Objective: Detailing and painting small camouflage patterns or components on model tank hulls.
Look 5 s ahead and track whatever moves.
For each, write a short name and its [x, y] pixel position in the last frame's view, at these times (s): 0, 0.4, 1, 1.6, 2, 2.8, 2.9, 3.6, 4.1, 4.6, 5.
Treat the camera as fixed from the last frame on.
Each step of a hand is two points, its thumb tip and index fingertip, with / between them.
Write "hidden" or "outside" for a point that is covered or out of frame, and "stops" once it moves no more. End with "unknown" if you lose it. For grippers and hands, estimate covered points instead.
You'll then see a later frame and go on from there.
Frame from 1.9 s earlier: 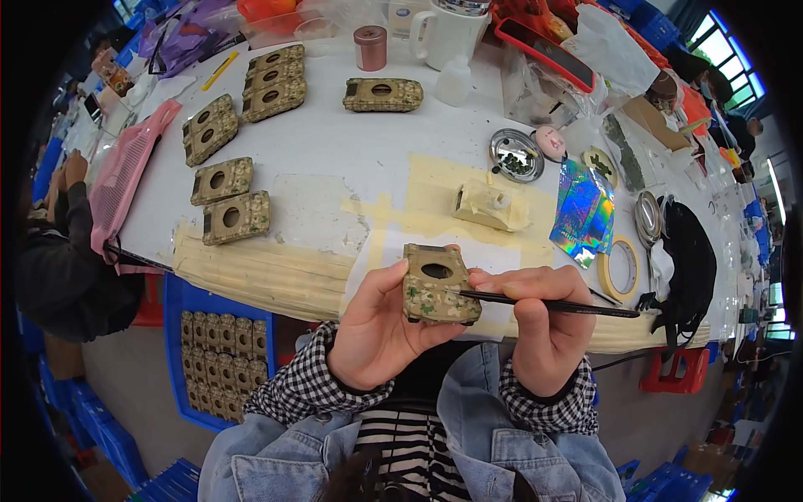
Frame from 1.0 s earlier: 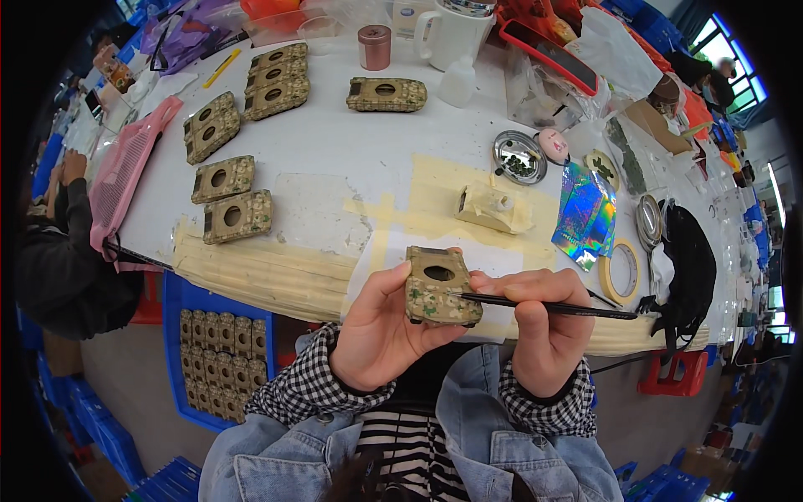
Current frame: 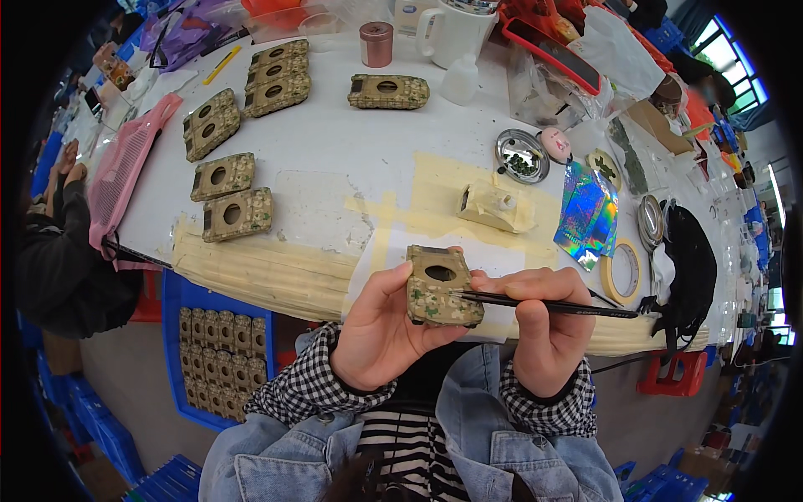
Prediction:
black tweezers: [547, 305] [548, 304] [546, 303] [533, 343] [532, 344] [538, 344] [538, 344] [542, 342] [561, 328] [580, 312] [587, 280]
right hand: [517, 307]/[512, 291] [518, 307]/[513, 290] [521, 305]/[516, 288] [482, 348]/[498, 312] [484, 353]/[497, 316] [476, 346]/[496, 312] [477, 346]/[497, 313] [485, 349]/[501, 314] unknown

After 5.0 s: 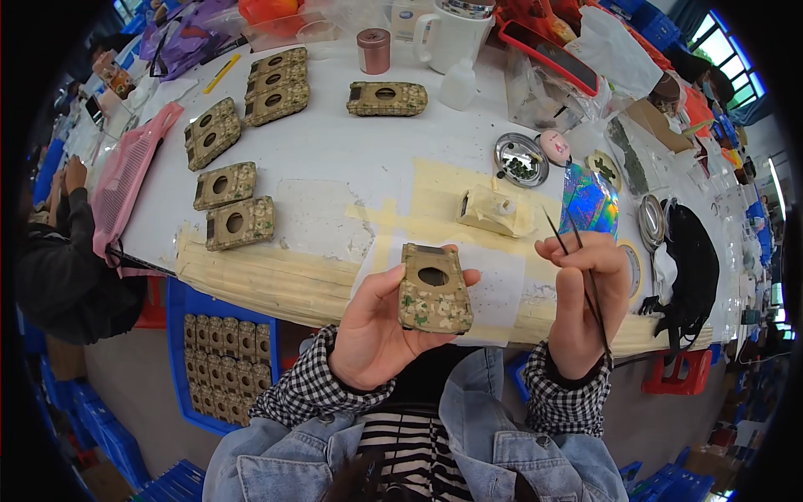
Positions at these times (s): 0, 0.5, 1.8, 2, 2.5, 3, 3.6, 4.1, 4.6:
camouflage model tank hull: [434, 289] [427, 288] [432, 295] [431, 295] [429, 296] [398, 287] stops
black tweezers: [586, 284] [542, 231] [542, 302] [541, 302] [588, 261] [548, 229] [564, 282] [558, 277] [557, 277]
small yellow-handled glue applicator: [507, 202] [513, 198] [498, 299] [497, 299] [554, 236] [516, 194] stops
right hand: [565, 267]/[563, 257] [517, 213]/[528, 194] [491, 296]/[498, 287] [488, 296]/[494, 287] [553, 235]/[552, 230] [528, 203]/[538, 186] [544, 275]/[530, 273] [537, 268]/[525, 270] [537, 269]/[524, 271]

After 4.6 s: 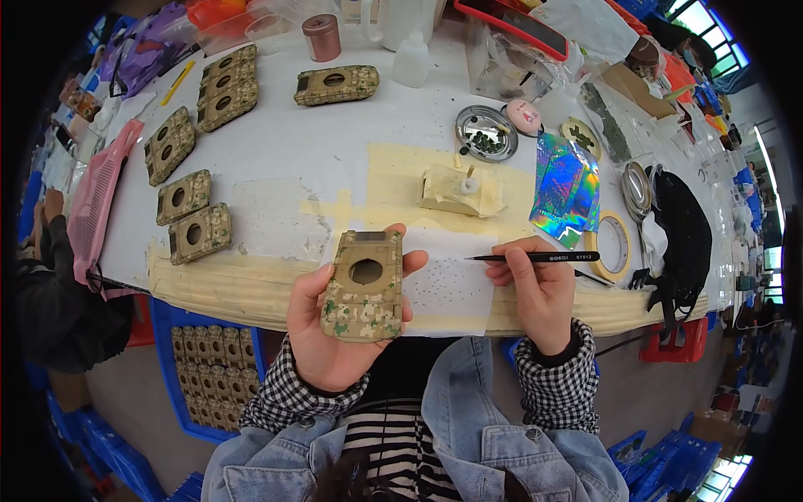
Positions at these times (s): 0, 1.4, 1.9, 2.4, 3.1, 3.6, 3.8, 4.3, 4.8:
camouflage model tank hull: [364, 285] [371, 283] [383, 284] stops
black tweezers: [534, 257] [559, 262] [540, 315] [525, 311] [520, 316] [518, 318] [524, 310] [526, 323] [504, 341]
left hand: [321, 260]/[393, 231] [327, 257]/[395, 234] [337, 258]/[404, 239] [339, 256]/[405, 241] unknown
right hand: [512, 250]/[498, 253] [540, 253]/[521, 253] [475, 329]/[466, 303] [452, 325]/[446, 302] [445, 331]/[444, 304] [440, 334]/[442, 308] [462, 321]/[454, 292] [477, 334]/[467, 292] [442, 354]/[439, 312]

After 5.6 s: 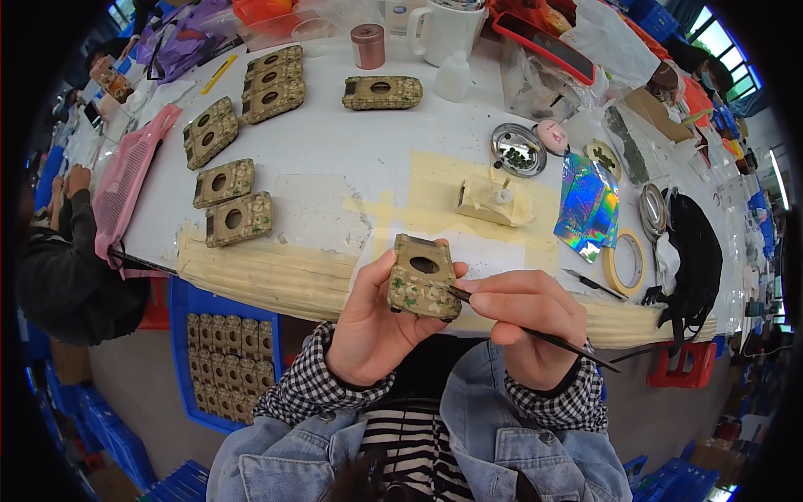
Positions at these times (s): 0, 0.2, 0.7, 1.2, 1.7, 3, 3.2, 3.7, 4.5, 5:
camouflage model tank hull: [423, 276] [424, 276] [424, 277] [414, 283] [426, 287] [429, 295] [429, 294] [353, 264] [357, 266] [362, 268]
black tweezers: [532, 330] [528, 330] [526, 330] [588, 245] [535, 214] [526, 292] [559, 269] [542, 214] [509, 261] [501, 258]
small yellow-handled glue applicator: [507, 183] [507, 183] [507, 183] [507, 183] [504, 183] [476, 288] [511, 255] [510, 185] [517, 194] [517, 194]
left hand: [380, 251]/[441, 244] [381, 250]/[442, 244] [380, 248]/[442, 243] [380, 248]/[449, 238] [397, 257]/[461, 247] [396, 264]/[454, 264] [395, 262]/[459, 255] [317, 240]/[394, 215] [320, 240]/[393, 216] [325, 239]/[398, 218]
right hand: [475, 341]/[477, 302] [471, 340]/[470, 303] [467, 341]/[467, 304] [552, 218]/[558, 206] [510, 191]/[520, 179] [476, 287]/[477, 276] [518, 250]/[513, 240] [518, 190]/[527, 173] [471, 269]/[470, 261] [464, 264]/[463, 262]

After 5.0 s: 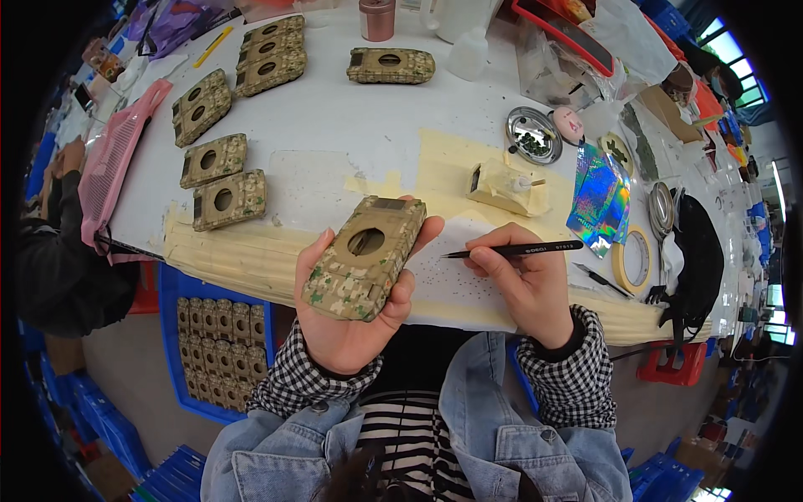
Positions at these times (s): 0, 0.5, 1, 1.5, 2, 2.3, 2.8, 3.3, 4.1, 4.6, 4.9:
camouflage model tank hull: [365, 256] [364, 256] [365, 256] [365, 256] [386, 250] [416, 258] [425, 268] stops
black tweezers: [514, 250] [515, 250] [514, 252] [515, 251] [573, 246] [577, 274] [560, 280] [558, 283] [556, 286] stops
left hand: [325, 223]/[406, 201] [323, 225]/[404, 202] [325, 224]/[406, 201] [324, 225]/[404, 201] [344, 228]/[416, 205] [375, 235]/[441, 216] [385, 236]/[455, 231] [387, 237]/[456, 233] [386, 239]/[454, 232] stops
right hand: [475, 254]/[474, 252] [477, 253]/[475, 252] [475, 257]/[474, 254] [475, 256]/[474, 255] [556, 236]/[538, 233] [556, 269]/[537, 256] [535, 278]/[515, 267] [532, 281]/[510, 273] [526, 286]/[507, 274] stops

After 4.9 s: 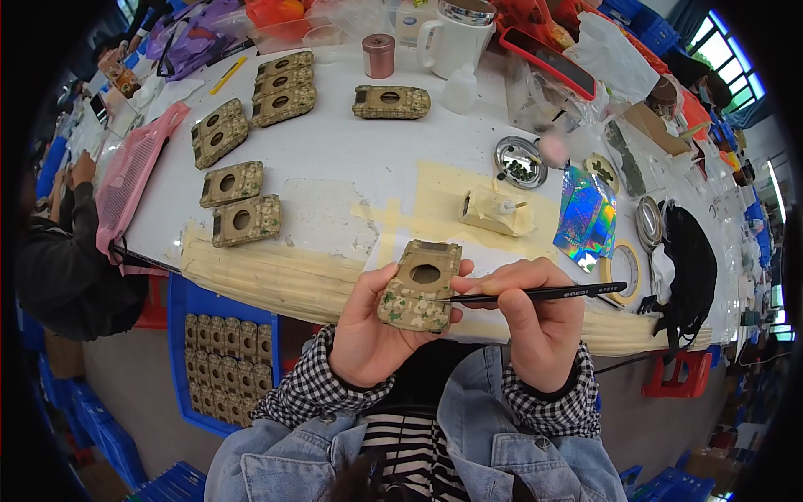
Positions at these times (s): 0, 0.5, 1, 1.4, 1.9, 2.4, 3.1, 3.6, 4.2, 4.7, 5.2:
black tweezers: [536, 295] [537, 299] [536, 296] [535, 295] [535, 295] [534, 295] [533, 294] [540, 303] [548, 315] [542, 324] [546, 328]

